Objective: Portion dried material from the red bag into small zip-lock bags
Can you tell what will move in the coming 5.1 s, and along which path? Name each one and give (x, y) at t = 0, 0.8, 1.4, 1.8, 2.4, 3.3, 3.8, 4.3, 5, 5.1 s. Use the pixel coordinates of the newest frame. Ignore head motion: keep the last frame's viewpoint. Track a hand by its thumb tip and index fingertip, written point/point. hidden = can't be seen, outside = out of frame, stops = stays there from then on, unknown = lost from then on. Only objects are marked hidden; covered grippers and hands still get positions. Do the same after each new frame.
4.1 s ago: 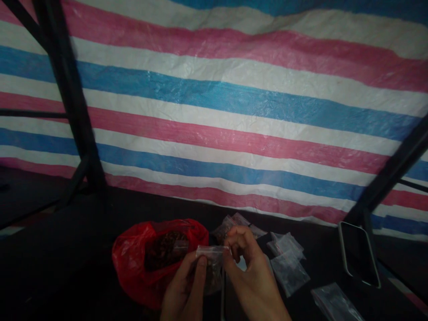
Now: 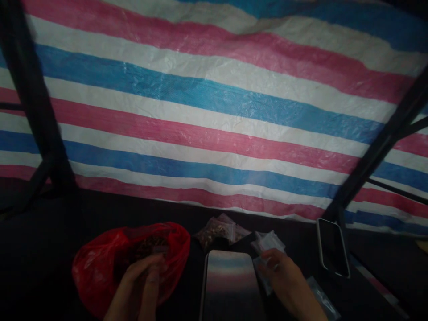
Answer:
small clear zip-lock bag: (265, 270) (253, 245) (184, 292) (175, 280) (158, 283) (133, 281) (122, 280) (111, 274) (102, 271) (110, 277)
small clear scoop cup: (160, 251) (160, 251) (160, 251) hidden hidden hidden hidden hidden (156, 252) (151, 256)
right hand: (262, 263)/(260, 260) (250, 252)/(251, 247) (187, 287)/(188, 261) (174, 276)/(177, 253) (153, 294)/(147, 291) (165, 241)/(160, 256) (175, 264)/(156, 253) (170, 272)/(152, 253) (163, 265)/(158, 244) (162, 261)/(158, 240)

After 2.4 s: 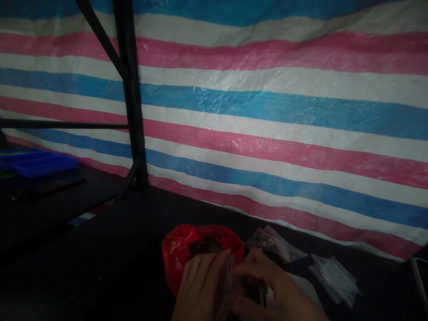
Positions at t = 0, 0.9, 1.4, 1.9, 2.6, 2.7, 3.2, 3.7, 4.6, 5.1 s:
small clear zip-lock bag: (229, 284) (200, 274) (188, 270) (189, 263) (181, 258) (188, 266) (214, 264) (203, 265) (179, 259) (178, 264)
small clear scoop cup: hidden hidden hidden hidden (214, 252) (211, 254) (222, 252) (211, 253) (218, 268) (214, 261)
right hand: (229, 294)/(223, 289) (233, 244)/(228, 257) (231, 267)/(214, 252) (227, 274)/(209, 251) (222, 265)/(216, 244) (222, 262)/(217, 241) (234, 268)/(212, 246) (226, 262)/(199, 248) (228, 279)/(213, 262) (225, 275)/(211, 254)

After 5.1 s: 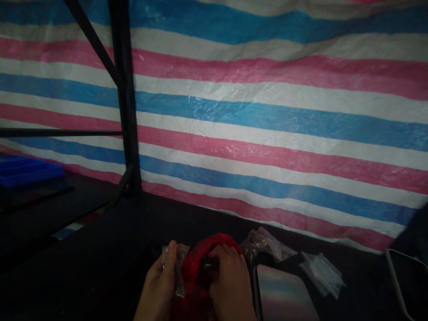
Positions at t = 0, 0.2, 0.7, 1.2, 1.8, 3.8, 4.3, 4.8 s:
small clear zip-lock bag: (176, 268) (176, 269) (183, 265) (191, 278) (194, 279) (167, 296) (174, 303) (189, 298)
small clear scoop cup: (210, 265) (211, 263) (208, 255) (193, 268) (199, 268) outside (233, 297) (218, 287)
red plastic bag of dried material: (204, 272) (204, 272) (204, 272) (204, 272) (204, 272) (198, 283) (211, 289) (220, 287)
left hand: (182, 240)/(186, 253) (182, 240)/(185, 251) (190, 263)/(189, 252) (189, 281)/(191, 258) (186, 277)/(186, 261) (188, 294)/(166, 277) (187, 300)/(167, 283) (203, 301)/(189, 279)
right hand: (222, 277)/(207, 258) (218, 279)/(202, 259) (214, 267)/(203, 248) (208, 279)/(177, 262) (207, 277)/(187, 256) outside/(209, 319) (239, 309)/(222, 286) (233, 310)/(217, 280)

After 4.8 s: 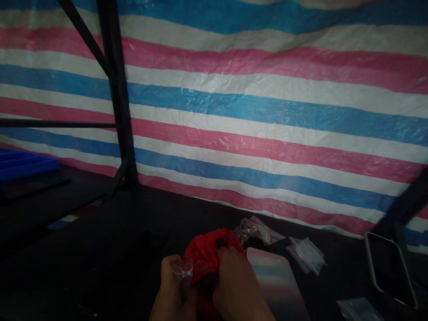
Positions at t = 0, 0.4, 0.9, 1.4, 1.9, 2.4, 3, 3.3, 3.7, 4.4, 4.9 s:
small clear zip-lock bag: (183, 275) (165, 260) (183, 260) (185, 260) (169, 265) (178, 264) (171, 259) (166, 258) (182, 258) (172, 254) (224, 248)
small clear scoop cup: (209, 266) (198, 260) (195, 250) (190, 247) (206, 253) (207, 262) (204, 256) (201, 249) (199, 245) (207, 242) (203, 248)
red plastic bag of dried material: (209, 263) (204, 253) (200, 251) stops
left hand: (195, 277)/(183, 259) (189, 251)/(173, 244) (182, 255)/(182, 238) (193, 249)/(191, 244) (177, 254)/(161, 245) (182, 263)/(174, 248) (184, 258)/(175, 247) (184, 250)/(172, 241) (193, 249)/(191, 244) (178, 246)/(169, 236) (215, 265)/(185, 230)
right hand: (222, 284)/(209, 261) (211, 274)/(201, 258) (203, 261)/(192, 245) (201, 251)/(175, 250) (200, 267)/(192, 252) (218, 270)/(204, 256) (216, 261)/(199, 250) (212, 253)/(203, 239) (208, 253)/(193, 238) (213, 248)/(203, 231) (234, 230)/(235, 239)

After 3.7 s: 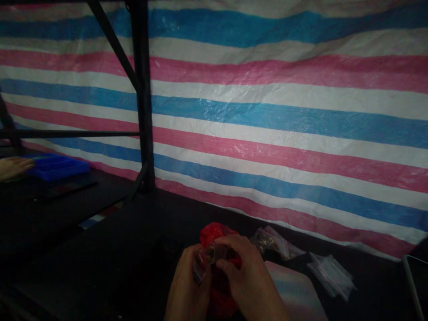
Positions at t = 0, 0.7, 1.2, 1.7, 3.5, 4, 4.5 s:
small clear zip-lock bag: (199, 266) (190, 261) (246, 260) (294, 306) (229, 268) (227, 274) (229, 271)
left hand: (210, 257)/(208, 252) (196, 253)/(187, 242) (235, 278)/(207, 239) (232, 276)/(217, 247) unknown
right hand: (227, 263)/(212, 246) (231, 258)/(221, 240) (257, 242)/(256, 252) (307, 264)/(297, 261) (232, 253)/(224, 235) (228, 254)/(220, 240) (232, 251)/(226, 237)

